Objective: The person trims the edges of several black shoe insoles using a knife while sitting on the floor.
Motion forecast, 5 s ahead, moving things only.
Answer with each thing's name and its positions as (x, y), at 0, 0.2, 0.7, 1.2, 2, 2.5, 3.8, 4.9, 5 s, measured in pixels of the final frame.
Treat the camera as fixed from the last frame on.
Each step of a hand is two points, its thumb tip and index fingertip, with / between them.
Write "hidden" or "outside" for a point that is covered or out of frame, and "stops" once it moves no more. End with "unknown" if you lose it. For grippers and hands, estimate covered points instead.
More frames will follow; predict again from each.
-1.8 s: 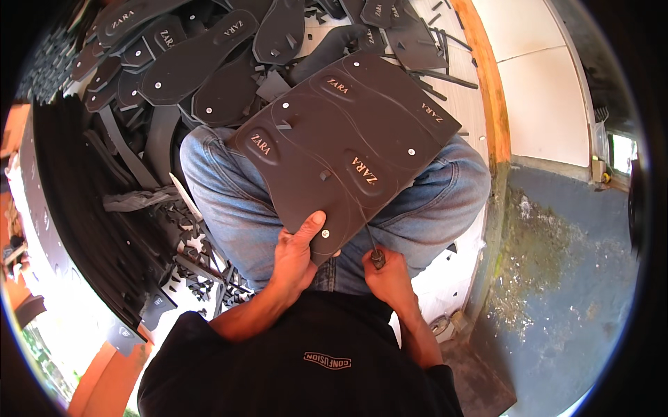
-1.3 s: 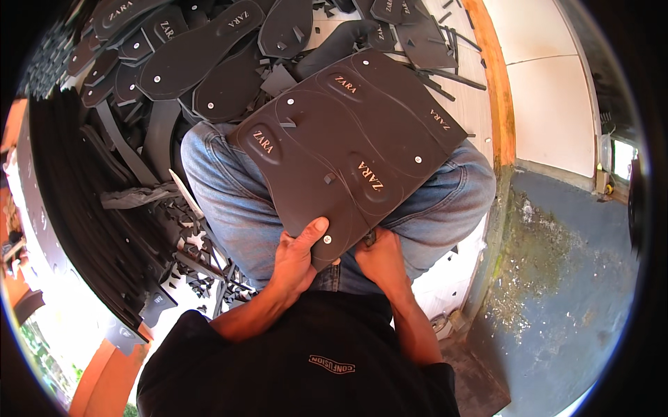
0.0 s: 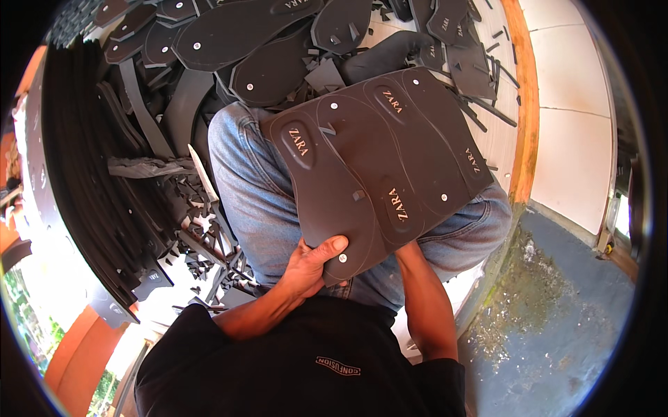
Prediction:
black foam sheet with insole outlines: (378, 167) (376, 167) (374, 168) (437, 115) stops
dark-bladed knife: hidden hidden hidden (352, 73) (465, 186) (425, 209) (410, 238) (518, 170) (514, 177)
black ZARA insole: hidden hidden hidden (290, 201) (335, 161) (359, 151) (312, 206) (365, 167) (358, 152)
left hand: (341, 236)/(347, 228) (342, 235)/(348, 231) (341, 235)/(348, 232) (275, 280)/(287, 250) (389, 166)/(384, 193) (409, 153)/(405, 176) (253, 141)/(269, 136) (378, 188)/(384, 186) (388, 198)/(393, 194)
right hand: (363, 198)/(369, 181) (353, 198)/(359, 182) (341, 178)/(345, 168) (333, 97)/(310, 119) (424, 188)/(414, 199) (418, 220)/(422, 237) (380, 265)/(380, 269) (465, 171)/(455, 185) (457, 180)/(449, 194)

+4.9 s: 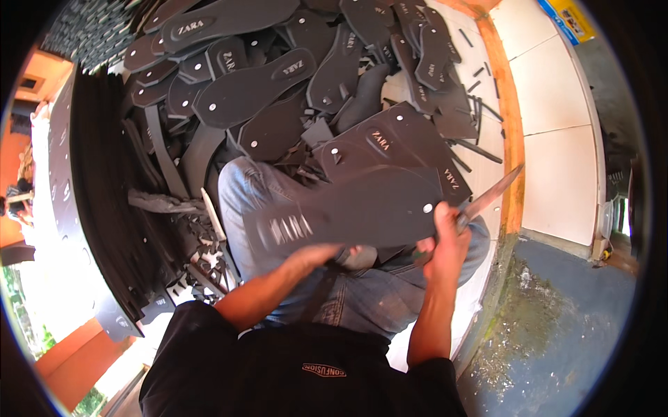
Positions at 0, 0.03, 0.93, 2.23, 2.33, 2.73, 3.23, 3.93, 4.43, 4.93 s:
black foam sheet with insole outlines: (395, 148) (395, 148) (395, 148) (395, 148) (395, 148) (395, 148) (395, 148) (395, 148) (395, 148) (386, 202)
dark-bladed knife: (485, 198) (483, 205) (381, 244) (373, 229) (406, 186) (453, 220) (394, 270) (385, 242) (415, 242) (410, 273)
black ZARA insole: (350, 211) (341, 199) (318, 232) (334, 297) (331, 292) (348, 173) (328, 216) (321, 215) (236, 20) (236, 20)
left hand: (362, 228)/(369, 227) (370, 237)/(376, 233) (357, 274)/(357, 272) (345, 238)/(350, 238) (348, 231)/(355, 236) (369, 227)/(372, 229) (356, 240)/(360, 251) (346, 259)/(347, 260) (320, 184)/(327, 185) (352, 223)/(358, 224)
right hand: (435, 207)/(428, 220) (429, 215)/(424, 228) (379, 253)/(384, 259) (362, 228)/(371, 232) (375, 219)/(376, 230) (407, 234)/(410, 249) (386, 278)/(394, 294) (377, 256)/(380, 263) (392, 255)/(394, 269) (390, 293)/(392, 294)

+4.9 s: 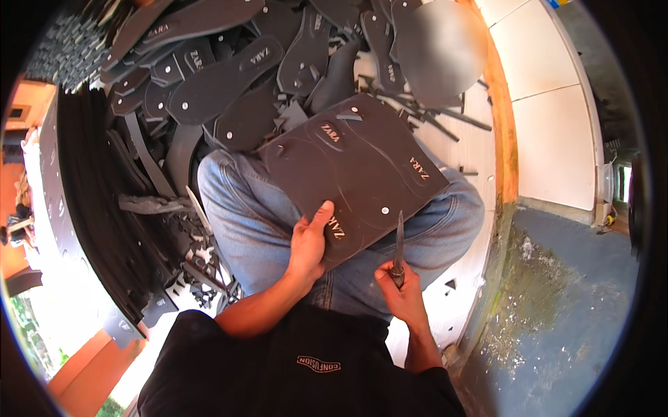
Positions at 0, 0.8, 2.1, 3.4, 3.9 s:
black foam sheet with insole outlines: (355, 175) (332, 186) (317, 175) (302, 177) (321, 162)
dark-bladed knife: (399, 250) (373, 276) hidden hidden (278, 129)
left hand: (331, 202)/(339, 203) (312, 215)/(326, 221) (319, 211)/(328, 218) (304, 218)/(315, 228) (269, 296)/(273, 297)
right hand: (380, 272)/(383, 274) (371, 293)/(368, 291) (329, 243)/(336, 223) (330, 173)/(328, 167) (298, 135)/(283, 148)

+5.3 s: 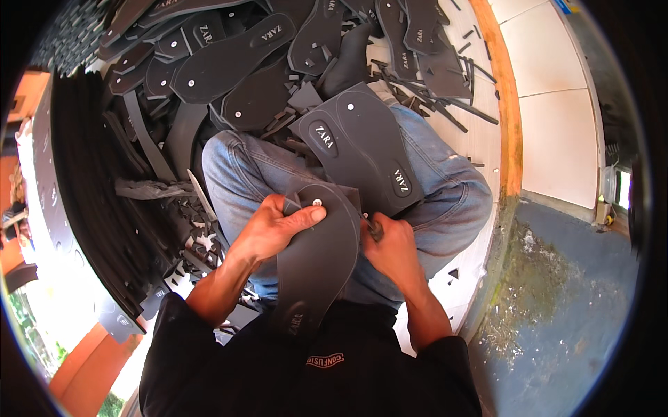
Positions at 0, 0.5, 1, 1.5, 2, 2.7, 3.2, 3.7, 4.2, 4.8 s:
dark-bladed knife: (373, 226) (389, 161) (468, 181) (410, 197) (397, 197) (401, 234) (397, 193) (368, 225) (357, 201) (412, 240)
black ZARA insole: (316, 259) (322, 256) (348, 169) (349, 146) (333, 144) (331, 186) (314, 205) (295, 255) (301, 259) (336, 149)
left hand: (322, 211)/(322, 219) (321, 185)/(340, 204) (383, 203)/(392, 201) (374, 159)/(385, 177) (367, 159)/(370, 174) (351, 218)/(354, 229) (326, 232)/(334, 222) (305, 184)/(311, 190) (320, 193)/(322, 195) (359, 209)/(359, 209)
right hand: (362, 227)/(372, 234) (373, 187)/(374, 197) (417, 177)/(414, 183) (401, 204)/(408, 224) (390, 197)/(394, 215) (394, 242)/(400, 255) (372, 224)/(373, 232) (362, 238)/(376, 250) (350, 203)/(360, 208) (401, 246)/(409, 262)

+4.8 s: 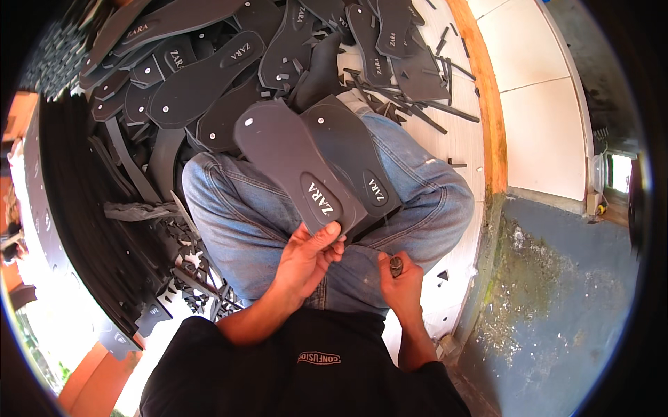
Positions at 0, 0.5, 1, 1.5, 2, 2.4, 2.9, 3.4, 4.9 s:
dark-bladed knife: (392, 248) (368, 252) (366, 225) (364, 208) (322, 186) (290, 197) (317, 174) (328, 169) (349, 164)
black ZARA insole: (297, 169) (283, 186) (260, 170) (95, 56) stops
shiny knife with black handle: (188, 219) (188, 219) (188, 219) (188, 219) (182, 225) (294, 164) (270, 159) (271, 155) (170, 189)
left hand: (332, 223)/(333, 223) (325, 233)/(324, 233) (295, 203)/(295, 207) (123, 126)/(128, 121) (200, 260)/(198, 254) (252, 215)/(263, 224) (255, 200)/(258, 203) (256, 199)/(255, 195) (173, 223)/(169, 221)
right hand: (382, 255)/(390, 270) (366, 262)/(374, 270) (356, 233)/(365, 245) (352, 224)/(363, 236) (331, 212)/(329, 210) (307, 206)/(311, 204) (329, 199)/(329, 206) (334, 196)/(331, 205) (359, 187)/(350, 197)

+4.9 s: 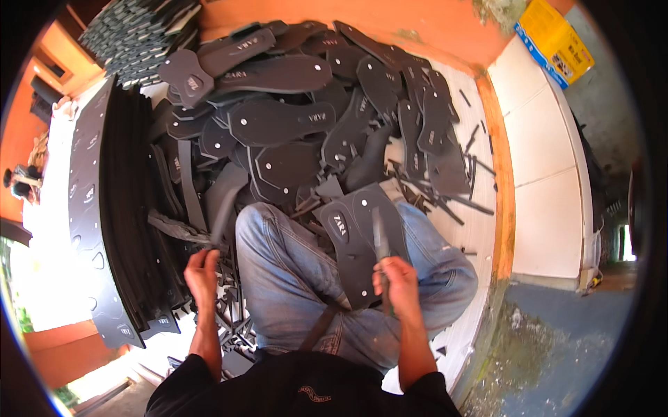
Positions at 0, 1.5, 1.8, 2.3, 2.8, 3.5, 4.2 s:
black foam sheet with insole outlines: (363, 240) (345, 255) (345, 257) (346, 250) (343, 253) (339, 250) (338, 259)
dark-bladed knife: (381, 242) (400, 310) (381, 326) (383, 325) (376, 323) (371, 308) hidden
shiny knife with black handle: (220, 224) (212, 244) stops
left hand: (215, 253)/(210, 250) (335, 277)/(336, 268) (338, 279)/(338, 270) (341, 277)/(342, 270) (333, 282)/(336, 273) (329, 285)/(332, 274) (321, 294)/(326, 282)
right hand: (385, 261)/(377, 268) (382, 329)/(387, 322) (377, 343)/(379, 339) (379, 339)/(381, 336) (372, 332)/(374, 331) (367, 315)/(370, 308) (361, 294)/(361, 277)

